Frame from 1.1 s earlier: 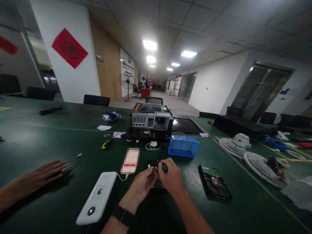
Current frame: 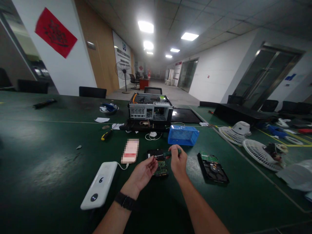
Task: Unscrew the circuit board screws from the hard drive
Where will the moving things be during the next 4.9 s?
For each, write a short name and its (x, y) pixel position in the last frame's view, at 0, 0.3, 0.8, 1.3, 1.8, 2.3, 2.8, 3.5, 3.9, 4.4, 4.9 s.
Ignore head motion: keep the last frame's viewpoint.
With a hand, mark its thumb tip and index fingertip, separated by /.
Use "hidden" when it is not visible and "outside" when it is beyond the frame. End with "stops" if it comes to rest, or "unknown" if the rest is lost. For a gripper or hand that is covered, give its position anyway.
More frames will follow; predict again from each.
screwdriver with dark green handle: (169, 154) (169, 155) (175, 157) (160, 160) (162, 159) (171, 163) (170, 165) (170, 164) (172, 166) (171, 166) (155, 168)
left hand: (153, 158)/(154, 157) (153, 157)/(154, 156) (152, 156)/(153, 155) (152, 158)/(153, 157) (153, 158)/(154, 157) (145, 155)/(146, 154) (144, 154)/(146, 153) (144, 155)/(146, 153) (144, 155)/(146, 153) (144, 154)/(146, 153) (150, 155)/(155, 155)
right hand: (174, 146)/(170, 151) (172, 149)/(170, 153) (172, 151)/(170, 153) (157, 158)/(154, 157) (159, 157)/(157, 156) (168, 166)/(167, 167) (168, 169)/(166, 170) (166, 168)/(167, 167) (168, 172)/(169, 172) (166, 171)/(169, 172) (152, 166)/(149, 164)

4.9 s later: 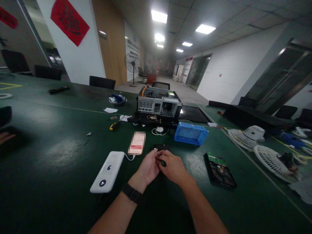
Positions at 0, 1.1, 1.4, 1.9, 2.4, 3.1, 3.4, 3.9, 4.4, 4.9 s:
screwdriver with dark green handle: (163, 163) (171, 155) (170, 157) (169, 157) (168, 156) (167, 157) (168, 157) (178, 153) (175, 157) (173, 155)
left hand: (158, 150)/(164, 150) (162, 151)/(162, 155) (164, 151)/(163, 156) (163, 151)/(163, 155) (161, 151)/(160, 155) (161, 151)/(160, 154) (162, 151)/(162, 154) (153, 147)/(154, 149) stops
right hand: (160, 161)/(157, 159) (166, 155)/(164, 156) (166, 156)/(163, 156) (165, 155)/(163, 155) (164, 153)/(162, 153) (164, 153)/(161, 151) (163, 154)/(161, 154) (173, 152)/(172, 153) (171, 156)/(171, 157) (171, 155)/(171, 156)

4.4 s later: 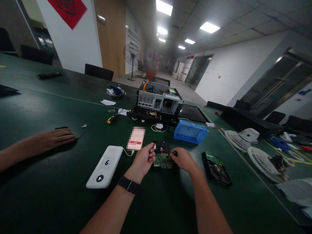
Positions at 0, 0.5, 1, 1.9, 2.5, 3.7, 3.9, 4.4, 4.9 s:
screwdriver with dark green handle: (175, 154) (173, 152) (176, 152) (165, 159) (166, 161) (172, 154) (171, 155) (174, 153) (175, 154)
left hand: (154, 143)/(155, 145) (154, 143)/(155, 145) (154, 143)/(155, 145) (157, 144)/(164, 146) (162, 147)/(168, 149) (165, 150)/(164, 152) (164, 150)/(164, 152) (166, 151)/(166, 154) (168, 150)/(167, 156)
right hand: (172, 154)/(171, 154) (171, 153)/(171, 153) (173, 153)/(172, 152) (161, 158)/(158, 157) (163, 163)/(159, 162) (167, 152)/(165, 151) (167, 152)/(163, 150) (168, 151)/(165, 152) (169, 153)/(166, 154)

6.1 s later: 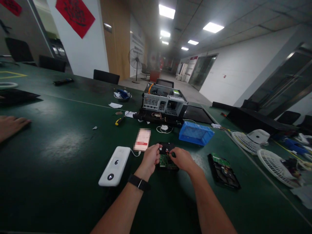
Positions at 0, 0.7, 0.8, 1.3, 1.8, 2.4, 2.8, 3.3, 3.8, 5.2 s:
screwdriver with dark green handle: (174, 155) (173, 154) (173, 154) (174, 154) (174, 154) (174, 156) (168, 159) (175, 156) (174, 155) (177, 155)
left hand: (160, 143)/(161, 146) (159, 142)/(160, 146) (159, 142)/(161, 146) (159, 143)/(161, 145) (159, 142)/(161, 145) (157, 143)/(162, 144) (162, 143)/(168, 146) (169, 148)/(171, 150) (169, 148)/(170, 151) (169, 149)/(168, 152)
right hand: (171, 154)/(171, 154) (171, 154)/(170, 155) (171, 154)/(170, 155) (171, 154)/(170, 155) (171, 153)/(170, 154) (168, 152)/(165, 151) (165, 157)/(161, 156) (171, 151)/(168, 149) stops

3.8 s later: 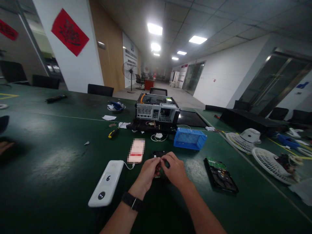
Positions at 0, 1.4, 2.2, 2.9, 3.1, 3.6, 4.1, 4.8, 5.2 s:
screwdriver with dark green handle: (167, 164) (169, 164) (168, 164) (168, 164) (168, 165) (168, 167) (165, 170) (162, 173) (163, 173)
left hand: (161, 157)/(163, 160) (160, 158)/(160, 161) (161, 157)/(161, 162) (162, 157)/(161, 162) (162, 157)/(162, 162) (153, 162)/(150, 162) (155, 170)/(152, 169) (153, 170)/(152, 173) (154, 170)/(152, 174)
right hand: (163, 160)/(162, 160) (164, 159)/(161, 160) (164, 160)/(162, 161) (164, 161)/(162, 161) (164, 161)/(162, 162) (164, 166)/(162, 167) (161, 170)/(161, 172) stops

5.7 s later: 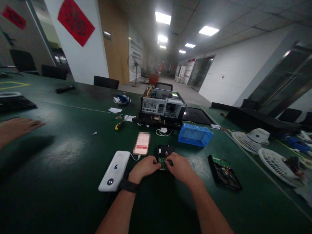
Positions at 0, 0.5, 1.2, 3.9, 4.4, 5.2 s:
screwdriver with dark green handle: (171, 163) (191, 149) (189, 150) (183, 150) (180, 151) (178, 149)
left hand: (161, 164)/(157, 166) (161, 157)/(158, 165) (162, 163)/(158, 166) unknown
right hand: (168, 160)/(167, 162) (187, 147)/(186, 144) (186, 146)/(184, 146) (178, 148)/(178, 146) (178, 147)/(177, 146) (177, 145)/(179, 139)

